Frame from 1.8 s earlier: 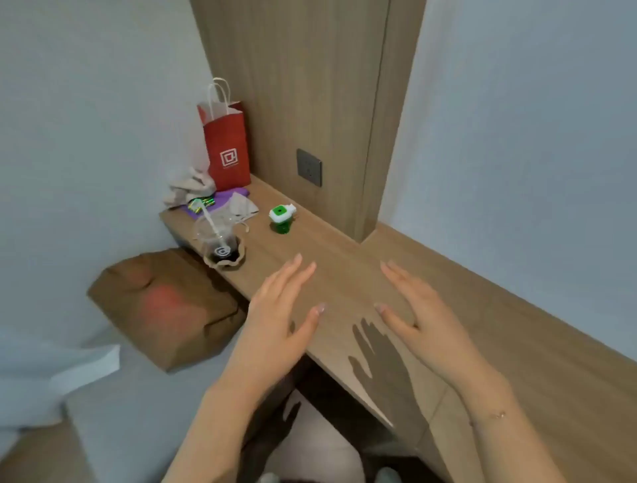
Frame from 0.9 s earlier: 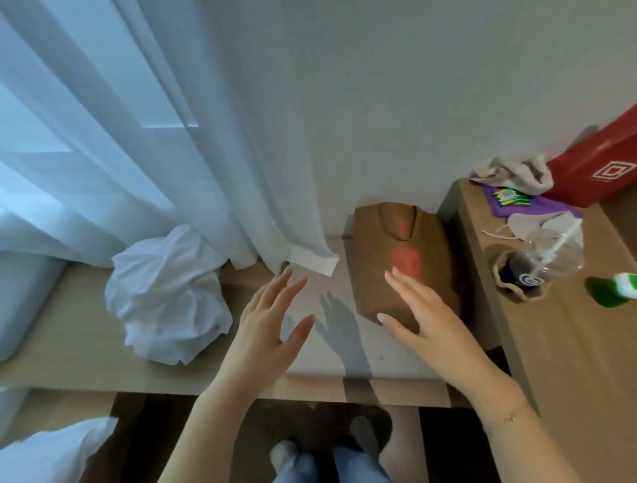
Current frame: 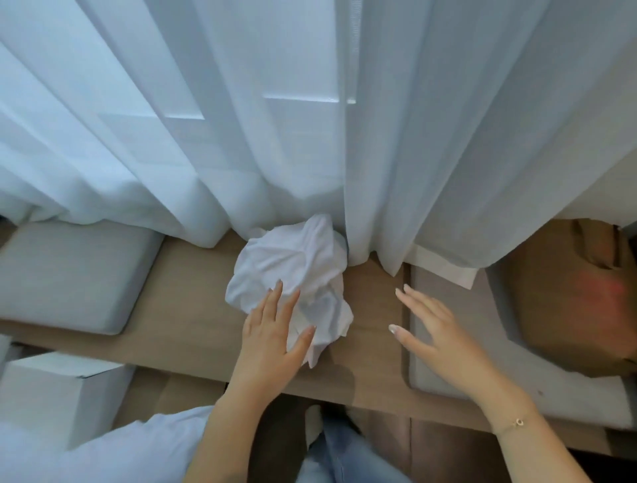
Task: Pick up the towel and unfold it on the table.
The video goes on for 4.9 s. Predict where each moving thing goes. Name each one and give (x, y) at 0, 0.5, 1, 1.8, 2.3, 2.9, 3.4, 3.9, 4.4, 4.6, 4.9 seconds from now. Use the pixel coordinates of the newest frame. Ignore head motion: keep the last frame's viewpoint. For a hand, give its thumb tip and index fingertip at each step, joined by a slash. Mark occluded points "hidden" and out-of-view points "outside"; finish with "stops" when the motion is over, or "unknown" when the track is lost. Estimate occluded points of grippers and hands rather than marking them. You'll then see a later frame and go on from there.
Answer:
white towel: (297, 271) (297, 271) (300, 281) (282, 260) (313, 271) (384, 402) outside outside outside outside outside
left hand: (310, 323)/(297, 281) (265, 278)/(263, 254) (283, 255)/(278, 251) (227, 195)/(225, 210) (266, 200)/(270, 200) (420, 362)/(408, 364) outside outside unknown
right hand: (396, 328)/(395, 286) (331, 285)/(340, 260) (299, 257)/(309, 254) (285, 223)/(283, 230) (288, 250)/(284, 221) (418, 446)/(440, 419) outside outside unknown

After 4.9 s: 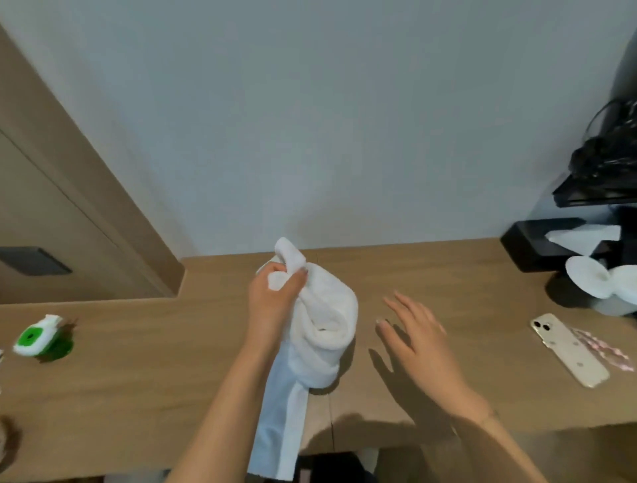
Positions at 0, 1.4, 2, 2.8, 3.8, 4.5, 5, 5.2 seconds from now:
white towel: (312, 334) (363, 336) (389, 345) (373, 322) (374, 348) (362, 349) (348, 348) (362, 346)
left hand: (302, 268)/(294, 285) (337, 346)/(328, 344) (322, 355)/(322, 347) (289, 338)/(282, 322) (244, 362)/(238, 346) (319, 384)/(305, 377) (297, 399)/(288, 366) (357, 356)/(358, 340)
right hand: (382, 322)/(383, 294) (402, 320)/(403, 315) (423, 333)/(418, 329) (364, 295)/(366, 295) (357, 378)/(336, 381) (396, 367)/(377, 340) (380, 345)/(367, 327) (426, 321)/(418, 319)

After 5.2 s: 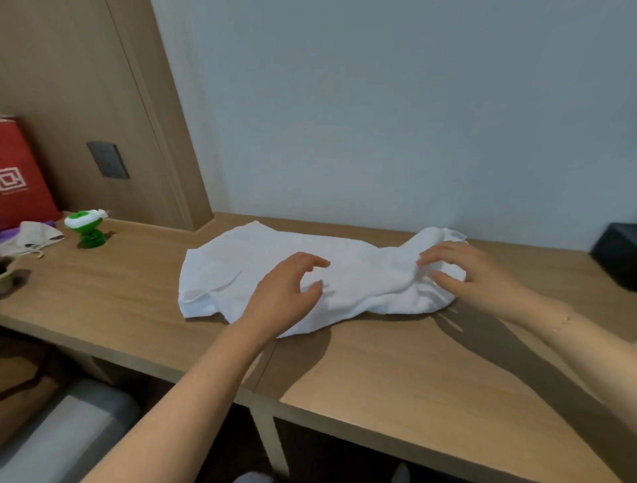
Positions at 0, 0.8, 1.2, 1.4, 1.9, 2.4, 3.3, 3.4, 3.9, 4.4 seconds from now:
white towel: (333, 277) (321, 256) (341, 265) (342, 286) (315, 283) (363, 268) (370, 294) (367, 299) (390, 315) (379, 305)
left hand: (321, 280)/(329, 264) (396, 233)/(390, 230) (419, 256)/(412, 254) (437, 326)/(436, 319) (401, 251)/(406, 259) (379, 200)/(370, 215) (382, 244)/(364, 267) (378, 242)/(364, 267) (400, 280)/(390, 259) (400, 308)/(392, 285)
right hand: (430, 276)/(418, 268) (478, 286)/(469, 282) (502, 263)/(490, 268) (502, 261)/(490, 270) (438, 260)/(434, 261) (530, 203)/(527, 211) (549, 284)/(536, 289) (544, 307)/(536, 314) (557, 330)/(558, 297) (510, 365)/(493, 319)

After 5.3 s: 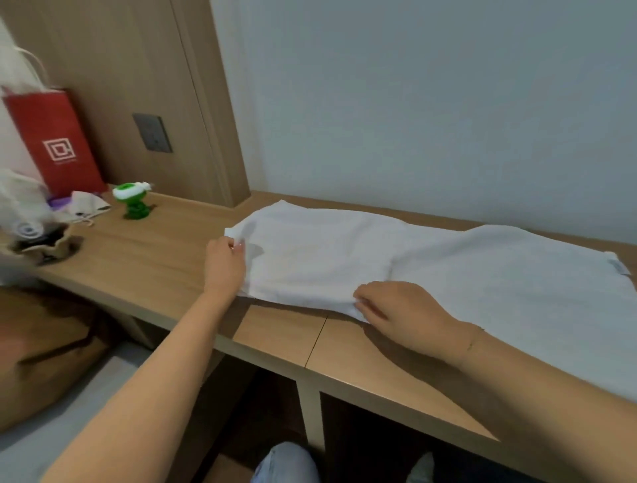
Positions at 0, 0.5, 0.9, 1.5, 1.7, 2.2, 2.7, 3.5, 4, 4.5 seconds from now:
white towel: (413, 271) (408, 272) (406, 279) (408, 301) stops
left hand: (237, 241)/(239, 256) (188, 291)/(143, 262) (277, 291)/(270, 273) (279, 297)/(266, 271) (385, 306)/(382, 276) (415, 316)/(402, 283) (441, 328)/(427, 291) (400, 249)/(396, 234) (448, 252)/(444, 235) (447, 252)/(445, 236)
right hand: (353, 300)/(356, 305) (346, 328)/(348, 319) (385, 333)/(388, 333) (397, 371)/(373, 353) (503, 351)/(476, 334) (594, 392)/(584, 339) outside (549, 317)/(556, 284) (484, 259)/(484, 241) (566, 266)/(582, 248)

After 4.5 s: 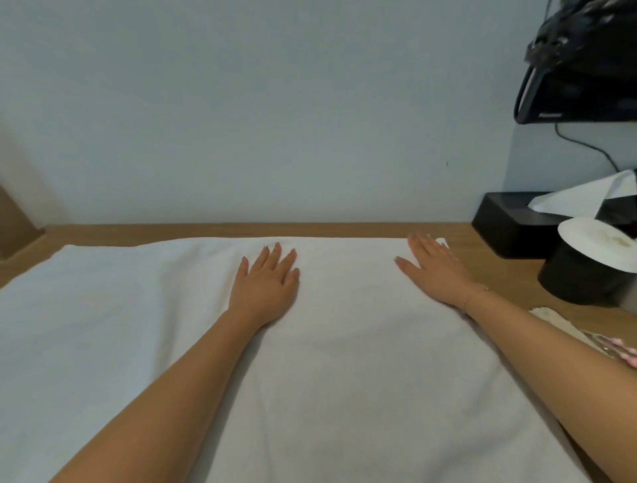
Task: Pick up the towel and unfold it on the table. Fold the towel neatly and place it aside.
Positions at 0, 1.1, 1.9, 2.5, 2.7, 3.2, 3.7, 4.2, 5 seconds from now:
white towel: (254, 339) (254, 339) (254, 339) (254, 339) (254, 339) (254, 339) (254, 339) (254, 339) (239, 357)
left hand: (292, 268)/(292, 247) (96, 255)/(95, 247) (70, 323)/(73, 294) outside (120, 381)/(124, 335) (124, 395)/(132, 349) (343, 397)/(333, 345) outside/(423, 468) (363, 430)/(355, 418)
right hand: (400, 258)/(412, 236) (196, 274)/(204, 246) (128, 308)/(138, 278) (82, 375)/(85, 327) (154, 404)/(175, 338) (390, 431)/(384, 354) (459, 431)/(464, 355) outside/(493, 440) (581, 398)/(547, 383)

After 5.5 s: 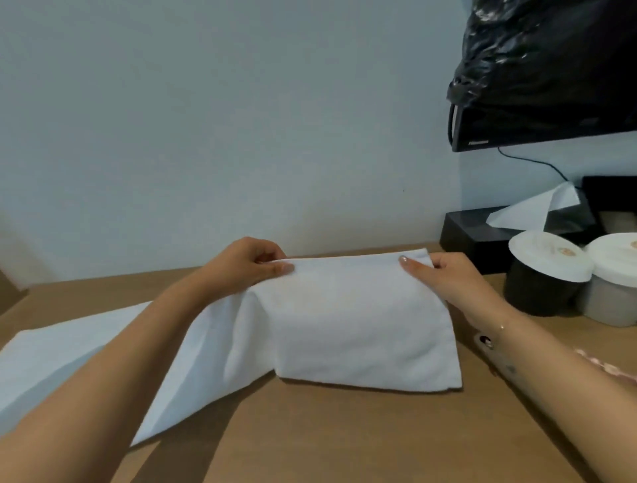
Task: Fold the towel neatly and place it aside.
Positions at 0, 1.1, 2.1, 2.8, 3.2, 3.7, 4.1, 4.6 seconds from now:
white towel: (254, 334) (286, 331) (260, 325) (213, 348) (173, 363) (138, 362) (142, 359) (152, 360)
left hand: (292, 267)/(282, 275) (316, 285)/(307, 282) (264, 345)/(269, 329) (152, 427)/(162, 405) outside outside outside outside
right hand: (399, 257)/(404, 276) (410, 288)/(432, 303) (348, 346)/(343, 314) (291, 350)/(280, 338) outside outside outside/(18, 321) (29, 333)/(43, 344)

